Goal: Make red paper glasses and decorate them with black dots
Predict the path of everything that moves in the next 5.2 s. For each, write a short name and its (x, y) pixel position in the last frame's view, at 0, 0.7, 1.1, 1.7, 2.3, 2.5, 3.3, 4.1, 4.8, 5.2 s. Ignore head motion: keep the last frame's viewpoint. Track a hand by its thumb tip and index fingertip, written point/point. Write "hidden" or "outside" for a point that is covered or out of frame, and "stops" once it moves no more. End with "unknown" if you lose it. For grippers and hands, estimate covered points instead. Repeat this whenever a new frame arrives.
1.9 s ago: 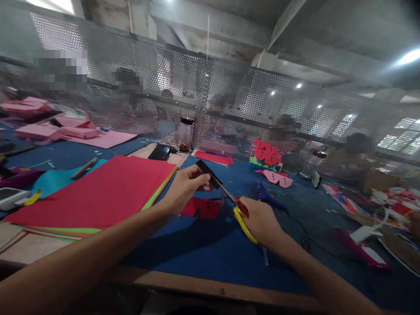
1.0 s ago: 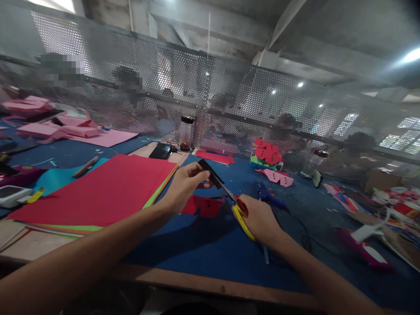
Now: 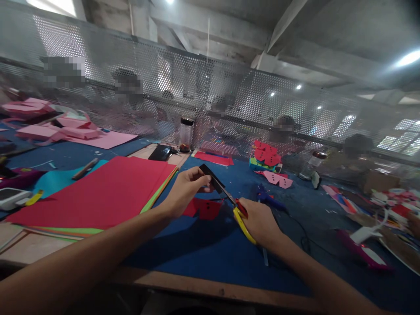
black paper strip: (211, 178) (214, 178) (214, 179) (214, 180) (215, 182) (215, 183) (216, 184) (218, 188) stops

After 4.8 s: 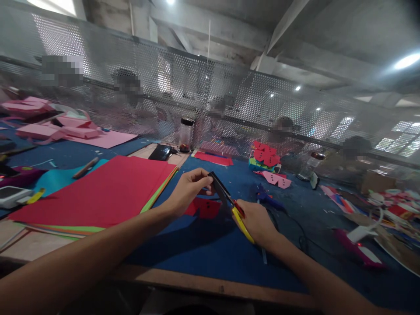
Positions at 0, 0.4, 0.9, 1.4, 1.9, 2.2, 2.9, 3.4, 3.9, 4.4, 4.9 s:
scissors with yellow and red handles: (234, 207) (239, 199) (241, 196) (241, 197) (236, 202) (234, 202) (234, 203) (235, 204) (235, 203) (250, 187) (257, 188)
black paper strip: (219, 187) (219, 188) (223, 191) (220, 189) (206, 169) (203, 167) (205, 167) (205, 167) (204, 167) (229, 187) (230, 196)
left hand: (214, 179)/(212, 183) (214, 178)/(211, 181) (221, 185)/(217, 188) (231, 203)/(226, 204) (217, 182)/(216, 181) (215, 179)/(216, 177) (216, 181)/(211, 177) (216, 181)/(211, 177) (215, 180)/(213, 179) (218, 194)/(220, 196) (217, 195)/(222, 198)
right hand: (235, 212)/(237, 215) (231, 204)/(234, 212) (229, 204)/(231, 207) (229, 206)/(231, 207) (233, 207)/(238, 206) (233, 208)/(237, 205) (232, 208)/(237, 209) (232, 208)/(238, 210) (231, 208)/(239, 211) (239, 193)/(240, 199) (244, 192)/(243, 193)

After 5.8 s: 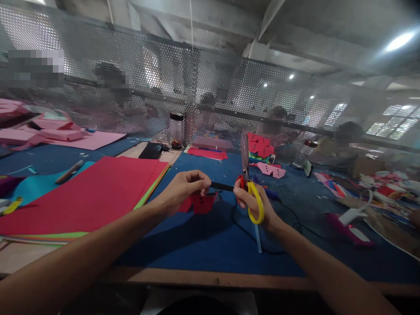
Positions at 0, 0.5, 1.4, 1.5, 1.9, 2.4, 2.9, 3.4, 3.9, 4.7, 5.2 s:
scissors with yellow and red handles: (247, 181) (246, 182) (247, 181) (248, 180) (247, 181) (246, 181) (230, 193) (230, 194) stops
black paper strip: (222, 186) (219, 184) (222, 188) (222, 190) (225, 198) (217, 186) (200, 165) stops
left hand: (213, 183)/(210, 186) (214, 189)/(214, 181) (215, 189)/(214, 187) (217, 194)/(216, 193) (221, 206)/(218, 206) (219, 195)/(214, 197) (205, 172)/(201, 174) (202, 169)/(200, 171) (202, 170)/(201, 172) (205, 174)/(203, 175) (205, 173)/(201, 173)
right hand: (234, 187)/(237, 191) (232, 189)/(235, 193) (233, 188)/(235, 193) (234, 186)/(236, 192) (234, 188)/(236, 195) (232, 190)/(234, 194) (228, 200)/(231, 200) stops

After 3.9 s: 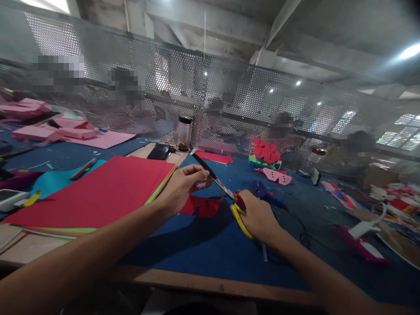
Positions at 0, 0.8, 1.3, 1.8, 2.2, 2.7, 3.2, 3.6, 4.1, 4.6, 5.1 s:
right hand: (235, 205)/(237, 202) (236, 205)/(238, 203) (236, 205)/(239, 205) (235, 205)/(237, 204) (235, 206)/(237, 205) (235, 206)/(238, 205) (235, 206)/(240, 207) (235, 205)/(240, 208) stops

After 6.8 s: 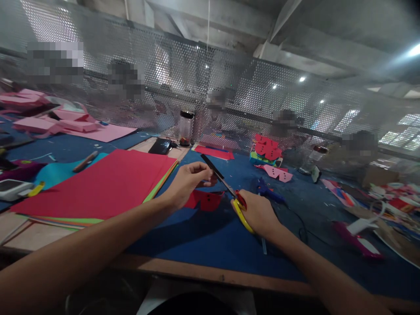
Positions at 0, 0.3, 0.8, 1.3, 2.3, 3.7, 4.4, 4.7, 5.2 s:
black paper strip: (211, 166) (211, 166) (211, 168) (211, 168) (213, 170) (214, 172) (215, 175) stops

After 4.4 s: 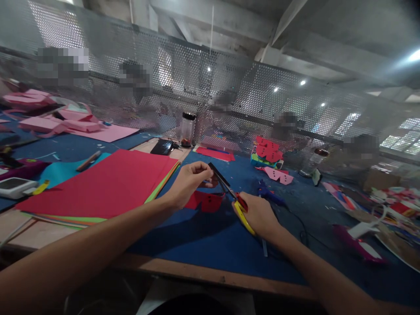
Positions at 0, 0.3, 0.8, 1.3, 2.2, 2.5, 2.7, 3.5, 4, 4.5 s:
scissors with yellow and red handles: (236, 199) (237, 200) (237, 200) (236, 200) (236, 200) (236, 200) (236, 200) (237, 200) (239, 196) (246, 186)
black paper strip: (217, 176) (218, 176) (218, 177) (218, 178) (219, 179) (220, 181) (220, 181) (221, 182) (219, 181) (213, 157)
left hand: (217, 172)/(212, 176) (217, 172)/(212, 175) (216, 172)/(211, 174) (216, 173)/(213, 176) (216, 172)/(212, 175) (217, 173)/(213, 176) (216, 173)/(213, 176) (217, 173)/(212, 176) (215, 171)/(212, 173) (211, 152)/(207, 151)
right hand: (236, 204)/(242, 207) (238, 204)/(242, 208) (237, 204)/(242, 209) (235, 204)/(241, 208) (236, 204)/(241, 208) (236, 204)/(241, 208) (237, 205)/(241, 209) (237, 205)/(241, 208) (238, 199)/(242, 206) (244, 189)/(248, 196)

